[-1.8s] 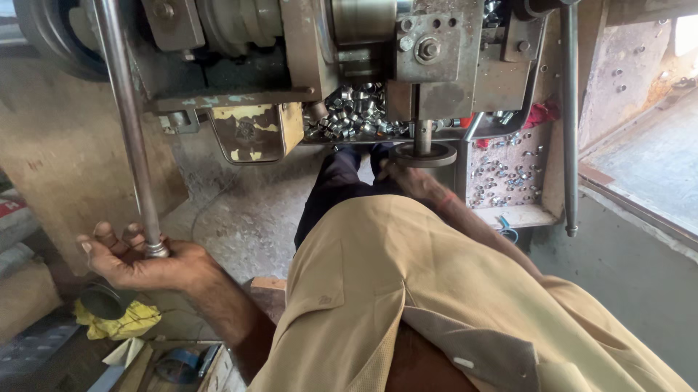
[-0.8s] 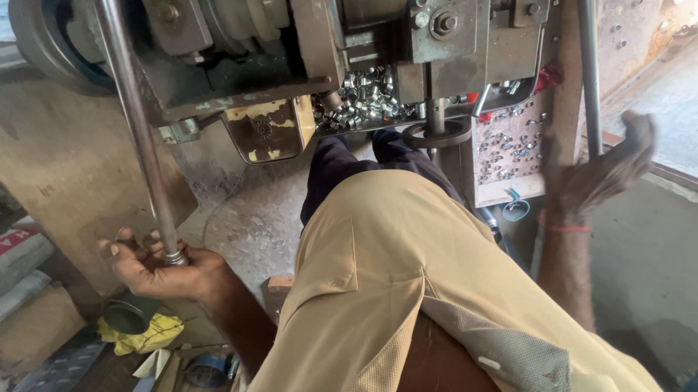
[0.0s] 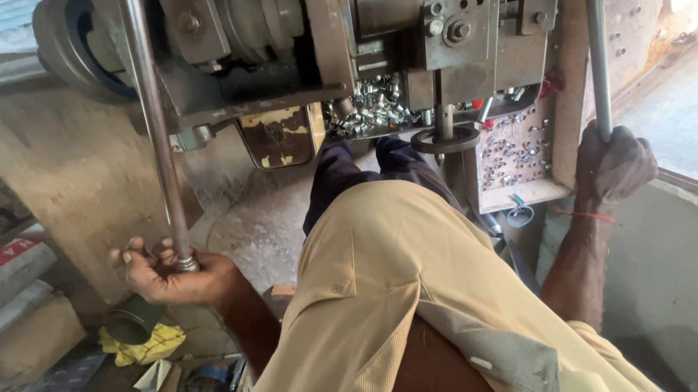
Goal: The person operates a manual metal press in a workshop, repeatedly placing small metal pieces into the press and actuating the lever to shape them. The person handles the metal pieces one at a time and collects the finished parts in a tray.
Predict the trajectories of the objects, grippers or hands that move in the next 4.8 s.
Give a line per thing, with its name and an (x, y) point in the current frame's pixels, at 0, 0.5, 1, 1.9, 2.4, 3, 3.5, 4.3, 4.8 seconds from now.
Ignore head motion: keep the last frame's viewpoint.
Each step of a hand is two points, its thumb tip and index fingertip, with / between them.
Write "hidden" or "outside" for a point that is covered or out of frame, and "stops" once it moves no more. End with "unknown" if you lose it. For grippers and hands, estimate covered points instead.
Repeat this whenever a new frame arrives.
long brownish steel lever: (158, 133) (134, 129) (111, 113) (85, 97) (88, 95) (90, 99) (88, 99) (88, 97) (94, 96)
grey steel lever: (600, 76) (610, 97) stops
round metal handwheel: (445, 139) (445, 139) (443, 148) stops
left hand: (126, 264)/(115, 246) (85, 287)/(86, 267) (75, 292)/(63, 275) (16, 289)/(49, 278) (14, 288)/(42, 274) (25, 286)/(36, 277) (25, 288)/(36, 278) (25, 286)/(30, 274) (22, 288)/(36, 275)
right hand: (607, 136)/(608, 144) (491, 148)/(501, 139) (403, 144)/(410, 149) (446, 186)/(435, 185) (457, 178)/(447, 180) (467, 156)/(446, 174) (488, 148)/(458, 164) (501, 137)/(471, 168) (413, 157)/(416, 162)

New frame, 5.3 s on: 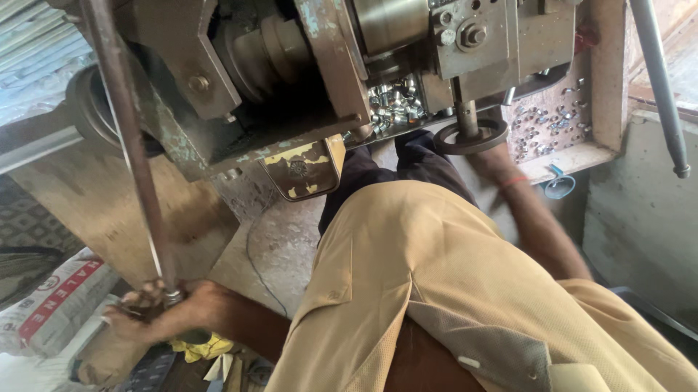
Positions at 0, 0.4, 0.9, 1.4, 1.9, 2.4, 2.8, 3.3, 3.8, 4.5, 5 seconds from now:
left hand: (109, 317)/(119, 302) (110, 325)/(119, 306) (101, 323)/(100, 309) (100, 325)/(102, 309) (102, 323)/(104, 307) (125, 326)/(120, 306) (101, 326)/(104, 311) (100, 324)/(100, 310) (105, 325)/(101, 309) (102, 324)/(105, 305) (94, 325)/(103, 309)
right hand: (455, 148)/(454, 142) (431, 150)/(431, 156) (446, 159)/(446, 149) (530, 116)/(498, 145) (436, 153)/(441, 159) (451, 146)/(449, 138) (451, 152)/(449, 148) (497, 132)/(473, 150) (538, 116)/(510, 151) (449, 166)/(448, 165) (457, 153)/(456, 145)

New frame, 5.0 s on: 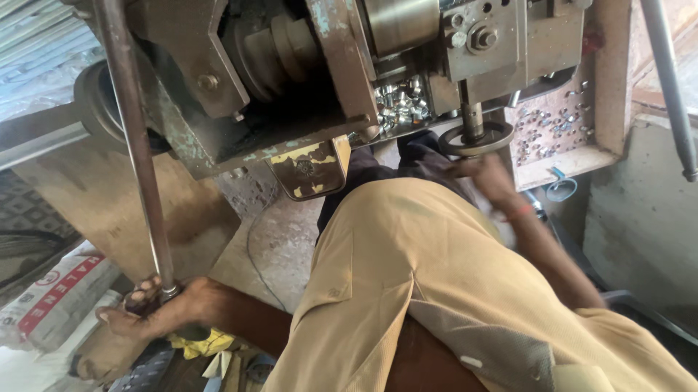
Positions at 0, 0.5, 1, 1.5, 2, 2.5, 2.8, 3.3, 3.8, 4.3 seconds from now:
left hand: (96, 321)/(105, 304) (102, 322)/(102, 305) (105, 320)/(101, 305) (104, 321)/(99, 304) (112, 322)/(105, 305) (103, 322)/(101, 304) (100, 318)/(107, 306) (103, 319)/(106, 306) (109, 322)/(106, 304) (102, 323)/(103, 306)
right hand: (460, 154)/(460, 146) (513, 129)/(483, 142) (535, 122)/(506, 155) (492, 148)/(482, 145) (460, 146)/(454, 141) (459, 149)/(456, 161) (538, 121)/(496, 130) (453, 149)/(453, 158) (451, 163)/(452, 164) (462, 155)/(460, 145)

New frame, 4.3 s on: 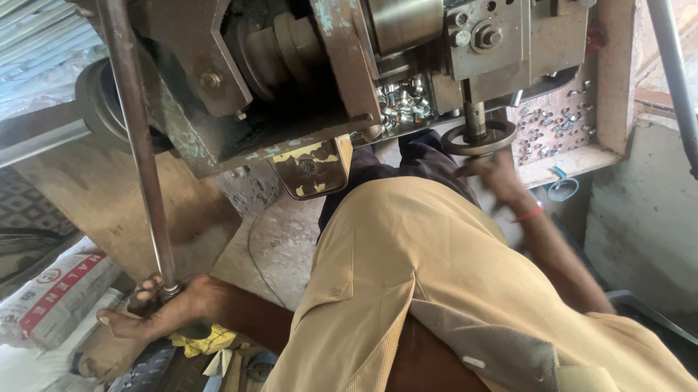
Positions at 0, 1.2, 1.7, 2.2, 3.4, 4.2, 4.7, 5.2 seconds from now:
left hand: (104, 321)/(105, 304) (104, 321)/(101, 303) (121, 322)/(115, 301) (107, 322)/(103, 303) (111, 324)/(99, 306) (98, 320)/(102, 302) (102, 318)/(101, 303) (106, 320)/(101, 305)
right hand: (464, 154)/(462, 144) (444, 156)/(445, 160) (457, 155)/(449, 151) (484, 144)/(473, 136) (447, 147)/(450, 150) (466, 162)/(458, 165) (502, 135)/(482, 144) (546, 115)/(504, 137)

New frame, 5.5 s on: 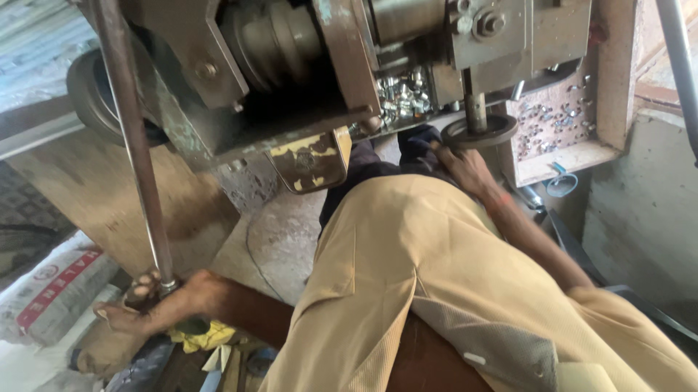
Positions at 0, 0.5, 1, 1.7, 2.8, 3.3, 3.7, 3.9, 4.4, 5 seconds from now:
right hand: (445, 145)/(444, 152) (453, 150)/(444, 139) (497, 134)/(472, 141) (539, 107)/(496, 120) (467, 135)/(461, 131) (468, 146)/(464, 139) (539, 112)/(498, 123) (540, 106)/(498, 121) (466, 135)/(464, 140) (457, 142)/(453, 138)

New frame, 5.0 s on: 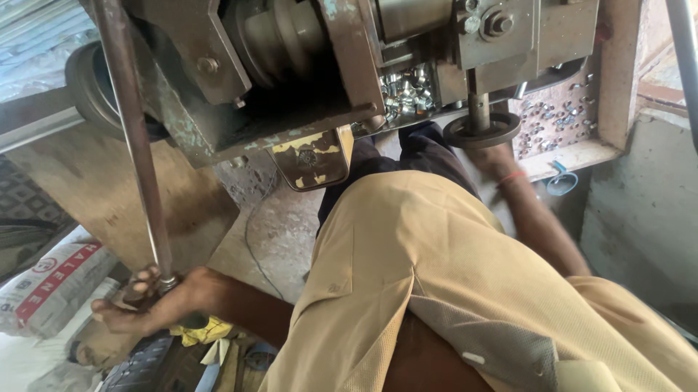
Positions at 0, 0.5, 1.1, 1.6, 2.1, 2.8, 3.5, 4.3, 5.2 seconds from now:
long brownish steel lever: (140, 139) (139, 138) (138, 138) (157, 152) (155, 147) (143, 142) stops
left hand: (103, 316)/(107, 295) (98, 314)/(103, 295) (103, 313)/(99, 295) (113, 311)/(102, 293) (122, 316)/(110, 289) (110, 313)/(94, 297) stops
right hand: (458, 140)/(455, 136) (463, 144)/(461, 153) (549, 109)/(501, 123) (494, 127)/(487, 124) (464, 134)/(449, 126) (513, 125)/(489, 143) (459, 138)/(459, 152) (458, 143)/(456, 134) (548, 104)/(502, 118)

